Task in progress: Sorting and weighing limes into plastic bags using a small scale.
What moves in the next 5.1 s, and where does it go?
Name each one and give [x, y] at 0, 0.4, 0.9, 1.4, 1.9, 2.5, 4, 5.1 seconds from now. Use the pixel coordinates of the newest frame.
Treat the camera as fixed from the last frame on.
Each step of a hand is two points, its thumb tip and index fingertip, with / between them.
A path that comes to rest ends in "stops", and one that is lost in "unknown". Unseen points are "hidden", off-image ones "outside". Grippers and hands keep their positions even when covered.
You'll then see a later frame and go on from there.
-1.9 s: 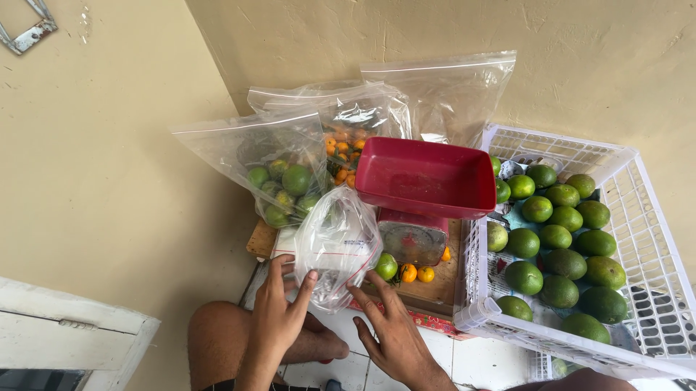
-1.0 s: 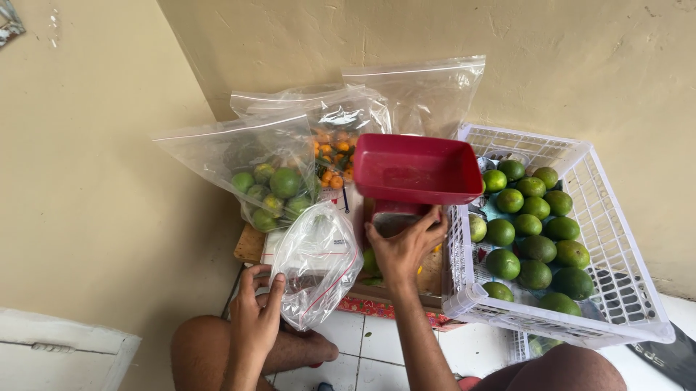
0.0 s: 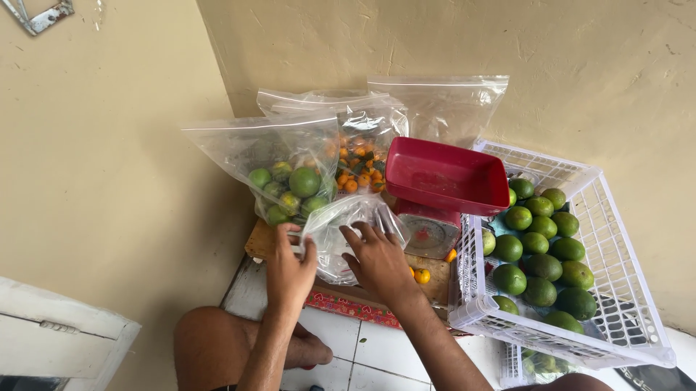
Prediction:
clear zip bag with red seal line: [348, 234] [350, 232] [357, 240] [356, 236] [362, 224] [370, 229] [393, 226] [393, 226]
green lime: [505, 305] [505, 305] [505, 305] [505, 305] [505, 305] [505, 305] [505, 305] [528, 298]
left hand: [306, 238]/[298, 230] [312, 231]/[302, 227] [326, 239]/[324, 227] [343, 246]/[335, 224] [334, 227]/[328, 206] [364, 244]/[355, 220] [506, 284]/[519, 262] [532, 320]/[535, 296]
right hand: [346, 256]/[342, 230] [347, 258]/[336, 234] [355, 244]/[345, 238] [360, 223]/[343, 193] [384, 272]/[375, 252] [442, 310]/[433, 303] [615, 285]/[600, 268] [534, 321]/[558, 296]

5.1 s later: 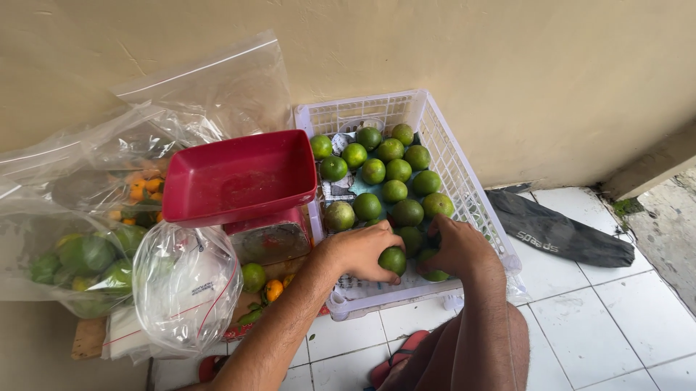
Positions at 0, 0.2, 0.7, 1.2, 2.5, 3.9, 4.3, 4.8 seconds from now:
green lime: [393, 261] [400, 254] [219, 313] [193, 240] [180, 235] stops
green lime with pale patch: [409, 239] [409, 239] [409, 239] [409, 239] [409, 239] [409, 239] [409, 239] [398, 225]
left hand: [399, 285]/[403, 252] [412, 274]/[414, 242] [241, 335]/[240, 284] [175, 251]/[182, 227] [393, 245]/[398, 220] [374, 259]/[385, 221] [389, 256]/[387, 225] [400, 250]/[410, 200]
right hand: [416, 272]/[431, 236] [415, 269]/[431, 236] [420, 270]/[434, 237] [419, 271]/[432, 234] [425, 231]/[431, 225] [437, 229]/[438, 208] [413, 249]/[421, 226] [405, 220]/[412, 207]

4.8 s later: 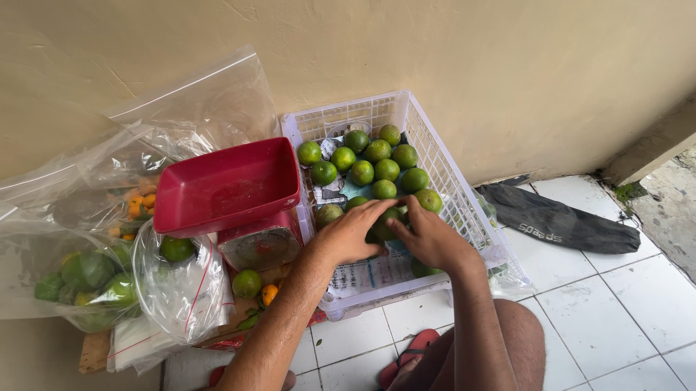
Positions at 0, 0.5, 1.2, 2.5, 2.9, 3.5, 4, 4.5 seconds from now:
green lime with pale patch: [386, 224] [376, 211] [383, 203] [156, 288] [193, 244] hidden hidden hidden
left hand: [387, 248]/[395, 199] [385, 231]/[382, 193] [389, 222]/[387, 174] [167, 315]/[157, 270] [198, 262]/[191, 242] [178, 281]/[173, 270] [351, 257]/[351, 243] [345, 206]/[342, 190]
right hand: [390, 218]/[398, 205] [428, 180]/[424, 176] [389, 200]/[392, 182] [388, 245]/[384, 212] [385, 244]/[382, 215] [385, 239]/[383, 210] [407, 213]/[402, 196] [425, 205]/[428, 196]

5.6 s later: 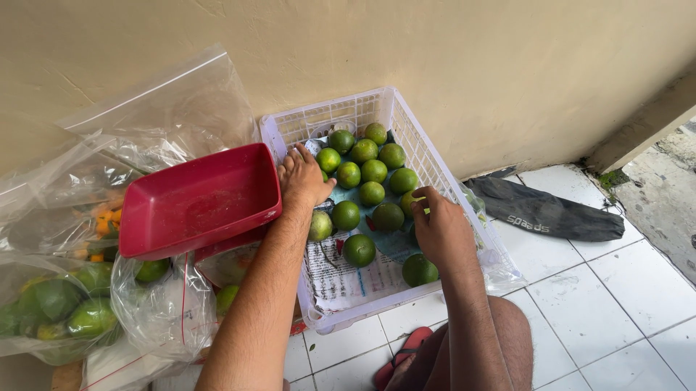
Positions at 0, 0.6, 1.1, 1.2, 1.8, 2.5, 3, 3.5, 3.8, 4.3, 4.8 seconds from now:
green lime with pale patch: hidden hidden hidden hidden [173, 279] [173, 279] [179, 276] [193, 277] [95, 296] [209, 183] [201, 186]
bright green lime: hidden hidden hidden hidden [326, 257] [198, 321] [282, 276] [286, 200] [235, 173] [241, 173] [238, 178]
dark green lime: hidden [324, 193] [342, 209] hidden hidden hidden hidden hidden hidden hidden [340, 208]
left hand: [333, 180]/[296, 146] [311, 178]/[305, 166] [318, 182]/[314, 174] [336, 185]/[333, 169] [162, 340]/[157, 320] [125, 331]/[102, 297] [162, 308]/[169, 291] [192, 299]/[183, 282] [102, 333]/[78, 280] [209, 200]/[198, 177] [116, 348]/[109, 345]
right hand: [418, 204]/[415, 194] [414, 205]/[410, 194] [402, 208]/[396, 192] [392, 207]/[389, 188] [305, 294]/[314, 247] [159, 372]/[172, 319] [256, 308]/[280, 259] [262, 227]/[287, 177] [238, 196]/[223, 159] [251, 187]/[237, 160] [178, 290]/[161, 292]

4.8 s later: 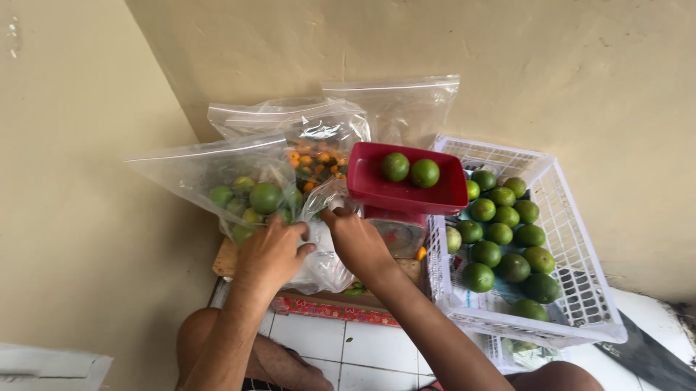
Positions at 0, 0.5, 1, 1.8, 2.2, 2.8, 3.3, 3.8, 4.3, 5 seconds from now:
green lime: hidden hidden [355, 196] [367, 162] stops
left hand: [310, 248]/[303, 244] [304, 243]/[309, 225] [304, 240]/[305, 227] [328, 236]/[323, 221] [479, 265]/[472, 257] [458, 253]/[459, 229] [456, 252]/[459, 228] [474, 245]/[479, 232] [512, 193]/[518, 177] [495, 193]/[503, 183]
right hand: [342, 231]/[330, 227] [320, 223]/[319, 198] [347, 220]/[357, 181] [494, 195]/[498, 178] [517, 253]/[517, 238] [520, 259]/[520, 250] [521, 260]/[517, 253] [591, 255]/[584, 245] [589, 249]/[579, 243] [588, 250]/[577, 243]

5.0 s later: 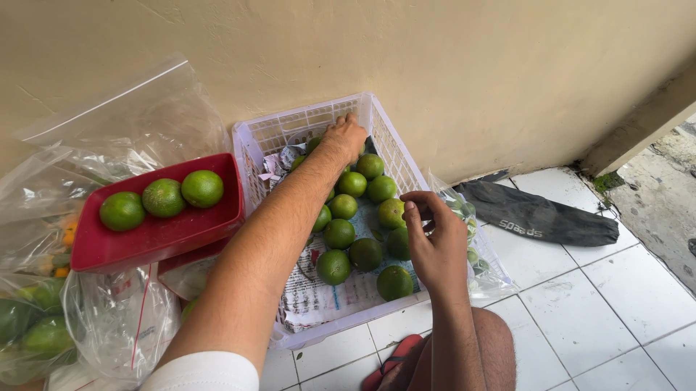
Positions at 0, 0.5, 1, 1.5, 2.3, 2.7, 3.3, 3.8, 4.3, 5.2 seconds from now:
yellowish lime: hidden [251, 162] [217, 213] [216, 215] stops
small green lime: [343, 206] [343, 206] [343, 206] [343, 206] [350, 204] [401, 224] [350, 218] [263, 219] [188, 221] [188, 221]
left hand: [353, 154]/[357, 139] [255, 195]/[255, 137] [210, 237]/[233, 191] [258, 235]/[274, 200] [363, 213]/[344, 196] [358, 268]/[348, 210] outside outside outside [326, 236]/[317, 210]
right hand: [411, 203]/[401, 198] [414, 213]/[403, 208] [414, 214]/[402, 209] [410, 216]/[400, 210] [408, 213]/[401, 205] [384, 232]/[383, 207] [321, 243]/[348, 209] [135, 244]/[148, 233] [260, 186]/[262, 174] [340, 174]/[332, 173]

